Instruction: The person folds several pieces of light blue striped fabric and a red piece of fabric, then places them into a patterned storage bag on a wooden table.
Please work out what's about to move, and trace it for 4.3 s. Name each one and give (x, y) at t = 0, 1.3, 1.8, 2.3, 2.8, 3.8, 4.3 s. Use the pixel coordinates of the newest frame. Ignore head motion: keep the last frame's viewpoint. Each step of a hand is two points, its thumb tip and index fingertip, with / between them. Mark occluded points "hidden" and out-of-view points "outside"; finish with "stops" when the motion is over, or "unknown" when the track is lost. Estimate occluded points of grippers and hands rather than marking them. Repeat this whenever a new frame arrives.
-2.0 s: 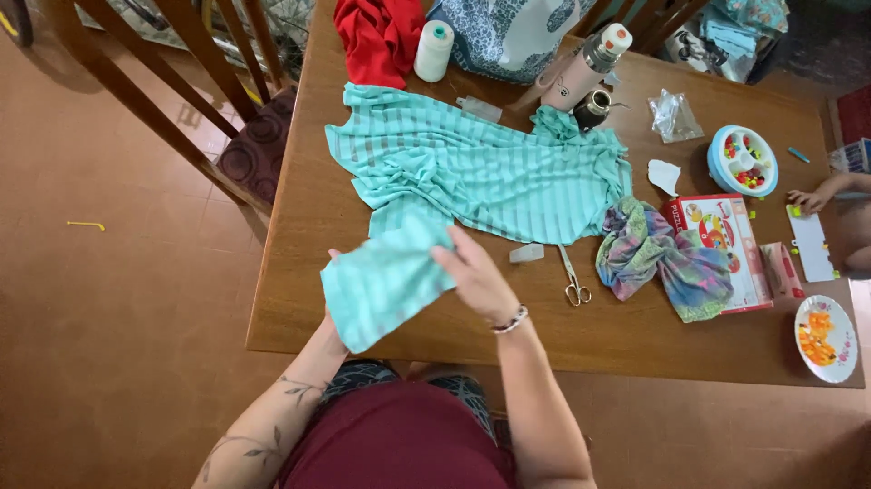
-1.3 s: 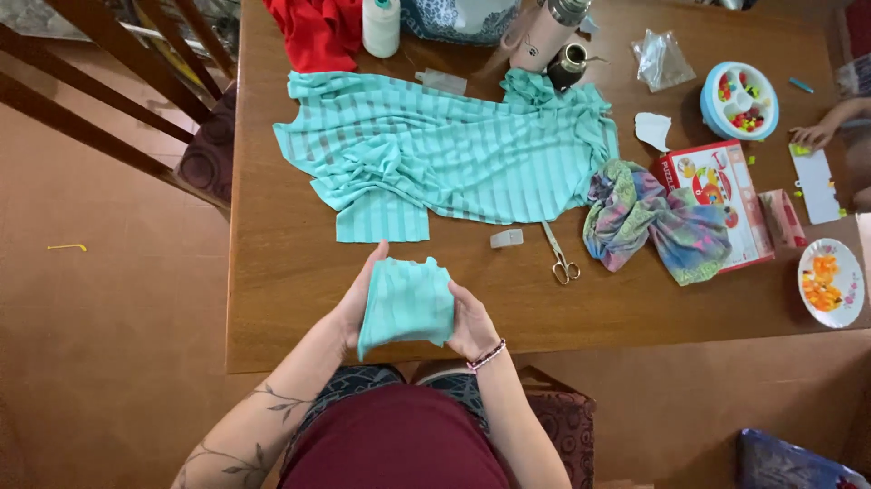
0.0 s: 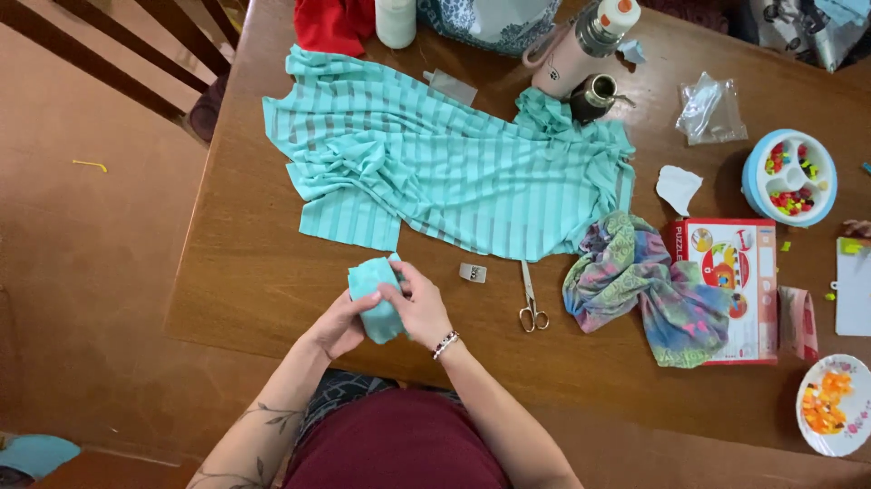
small turquoise fabric offcut: (377, 297) (394, 308) (389, 299) (375, 296) (423, 292) hidden hidden
bunch of turquoise fabric scraps: (544, 114) (556, 140) (587, 147) (652, 199) (642, 221) (492, 258) (510, 274)
left hand: (383, 286)/(392, 282) (395, 291)/(400, 299) (388, 283)/(391, 289) (374, 280)/(377, 283) (419, 275)/(431, 265) (512, 243)/(515, 238) (520, 257)/(531, 261)
right hand: (377, 285)/(380, 269) (533, 141)/(560, 127) (595, 144)/(609, 138) (677, 194)/(659, 204) (627, 224)/(641, 209) (578, 135)/(585, 125) (544, 292)/(536, 280)

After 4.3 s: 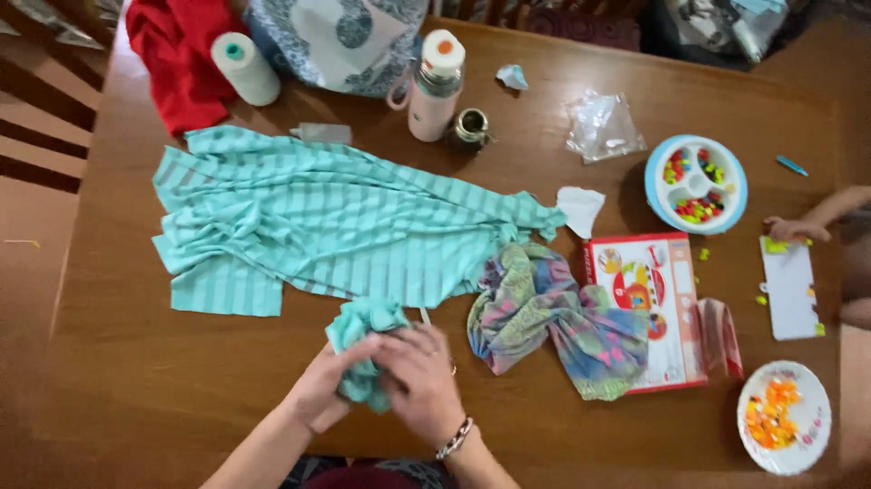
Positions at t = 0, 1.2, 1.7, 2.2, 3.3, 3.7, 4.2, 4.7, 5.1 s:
bunch of turquoise fabric scraps: (366, 346) (356, 385) (337, 403) stops
large turquoise striped fabric piece: (354, 235) (354, 235) (394, 252) (366, 255) (291, 274) (112, 285) outside outside (92, 407)
left hand: (363, 331)/(390, 328) (373, 402)/(340, 365) (326, 295)/(325, 271) (294, 300)/(293, 280) (267, 300)/(275, 302) (4, 300)/outside outside outside (76, 488)/(90, 471)
right hand: (383, 372)/(372, 360) (474, 275)/(513, 257) (541, 303)/(546, 300) (486, 291)/(486, 287) (301, 210)/(306, 215) (193, 180)/(196, 178) outside (124, 430)/(113, 426) (239, 467)/(243, 456)

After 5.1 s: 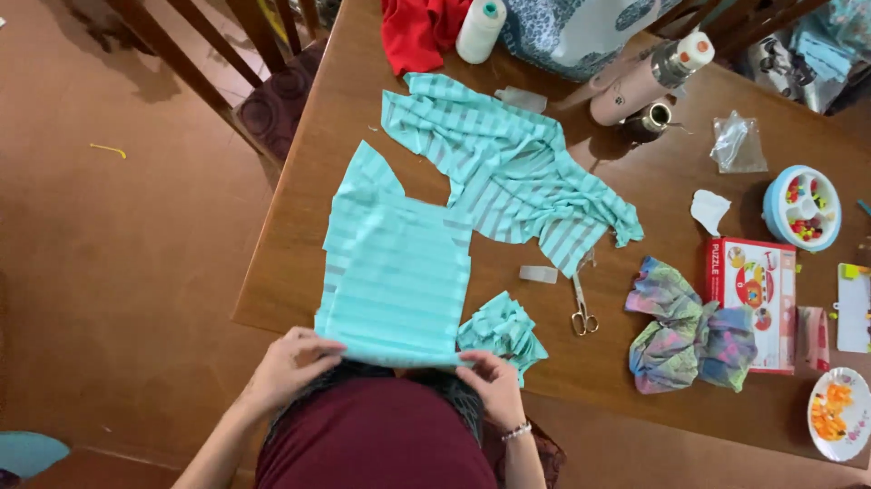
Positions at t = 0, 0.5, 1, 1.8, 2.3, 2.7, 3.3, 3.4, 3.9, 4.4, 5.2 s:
large turquoise striped fabric piece: (396, 283) (399, 266) (399, 259) (395, 271) (415, 288) (415, 288) (415, 288) (415, 288) hidden hidden hidden
small turquoise striped fabric panel: (367, 179) (367, 179) (367, 179) (388, 200) (366, 184) (392, 211) (405, 295) (406, 301) (423, 269) (421, 278) (419, 284)
large turquoise striped fabric piece: (510, 170) (510, 170) (510, 170) (510, 170) (510, 170) (510, 170) (510, 170) (510, 170) (510, 170) (510, 170) (555, 164)
left hand: (336, 357)/(343, 346) (366, 237)/(351, 208) (351, 289)/(336, 279) (387, 199)/(365, 186) (345, 150)/(337, 150) (390, 193)/(395, 179) (389, 296)/(390, 275) (394, 292)/(397, 263) (401, 288)/(396, 272) (385, 306)/(379, 275) (477, 225)/(454, 212)
right hand: (459, 366)/(460, 358) (463, 256)/(486, 232) (448, 266)/(459, 272) (382, 284)/(396, 265) (421, 299)/(436, 270) (420, 269)/(430, 239) (421, 307)/(430, 284) (426, 304)/(438, 274) (449, 293)/(472, 269) (458, 317)/(475, 291) (594, 216)/(598, 210)

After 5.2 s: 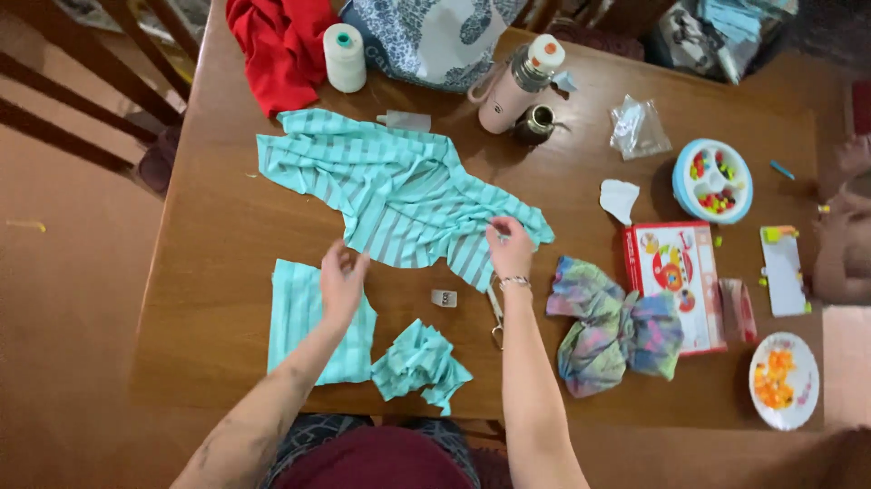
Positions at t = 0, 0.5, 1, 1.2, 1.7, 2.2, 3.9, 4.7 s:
large turquoise striped fabric piece: (406, 194) (384, 198) (321, 223) (293, 182) (299, 120) (290, 105) (312, 93) (279, 185)
left hand: (368, 258)/(346, 247) (301, 220)/(311, 216) (230, 217)/(224, 224) (118, 149)/(107, 171) outside outside unknown
right hand: (488, 228)/(492, 221) (439, 174)/(446, 167) (398, 153)/(399, 158) (394, 110)/(403, 126) (489, 133)/(480, 110) (581, 191)/(507, 124) (601, 107)/(614, 78) (286, 183)/(301, 125)

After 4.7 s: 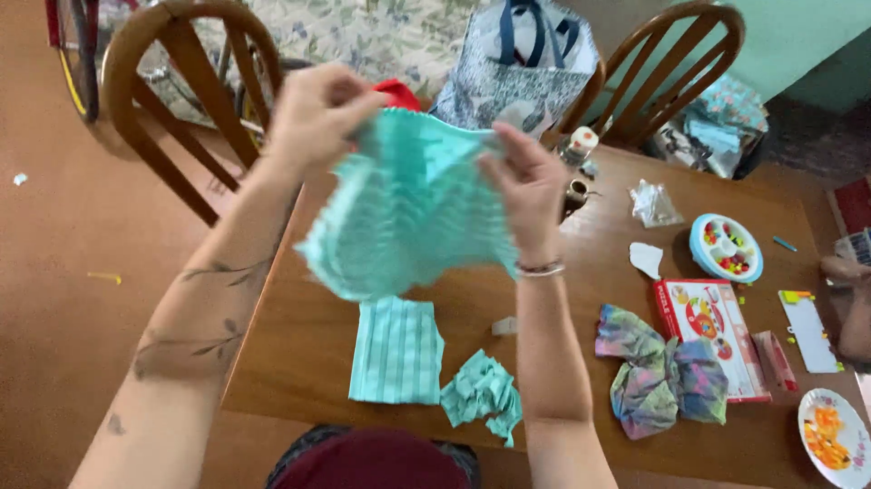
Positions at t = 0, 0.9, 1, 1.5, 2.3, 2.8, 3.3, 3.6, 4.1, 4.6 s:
large turquoise striped fabric piece: (415, 204) (431, 247) (432, 231) (399, 295) (388, 312) (414, 307) (435, 308) (434, 305) (414, 338) (405, 346)
left hand: (385, 97)/(371, 107) (381, 223)/(369, 216) (380, 209)/(367, 207) (313, 340)/(335, 330) (343, 299)/(319, 292) (391, 293)/(382, 285) (413, 309)/(408, 303) (401, 311)/(398, 313) (406, 318)/(414, 330) (387, 328)/(383, 309)
right hand: (481, 164)/(498, 130) (512, 181)/(529, 169) (522, 185)/(536, 174) (504, 350)/(496, 333) (422, 306)/(436, 284) (427, 340)/(425, 333) (421, 362)/(432, 342) (418, 333)/(420, 326) (392, 378)/(391, 364) (379, 404)/(379, 379)

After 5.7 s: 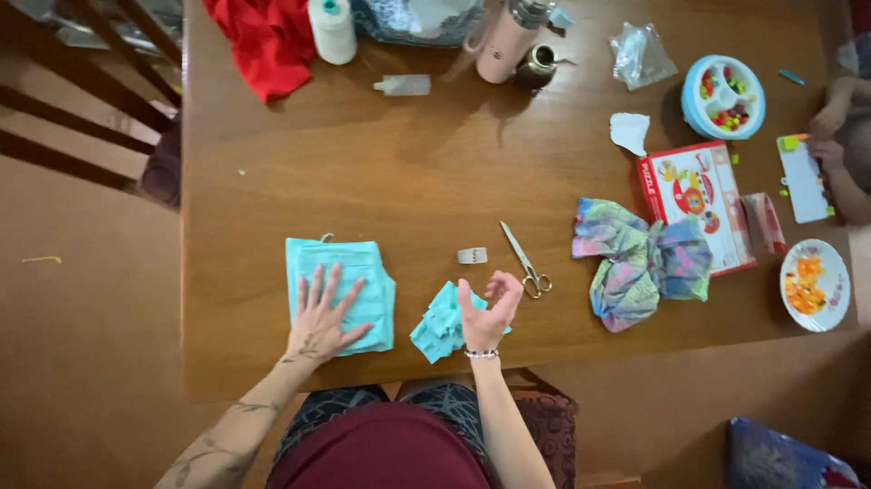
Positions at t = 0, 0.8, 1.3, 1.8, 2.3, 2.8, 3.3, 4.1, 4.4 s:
clear plastic pin case base: (472, 255) (456, 185) (466, 144) (454, 165) (461, 178) (450, 202) (476, 203) (483, 204) (483, 204)
clear plastic pin case cover: (404, 84) (404, 84) (433, 132) (427, 163) (434, 175) (437, 201) (463, 204) stops
red fabric piece: (264, 41) (264, 41) (264, 41) (264, 41) (264, 41) (264, 41) (270, 2) (372, 169) (394, 247)
left hand: (374, 324)/(366, 278) (414, 104)/(408, 58) (425, 142)/(430, 119) (405, 174)/(420, 150) (411, 181)/(428, 169) (432, 201)/(442, 184) outside (348, 198)/(326, 181) (315, 275)/(290, 262)
right hand: (463, 280)/(494, 270) (458, 203)/(467, 183) (466, 162)/(470, 138) (469, 178)/(461, 156) (461, 196)/(465, 162) (449, 212)/(447, 190) (470, 211)/(473, 198) (366, 170)/(371, 140) (389, 216)/(376, 218)

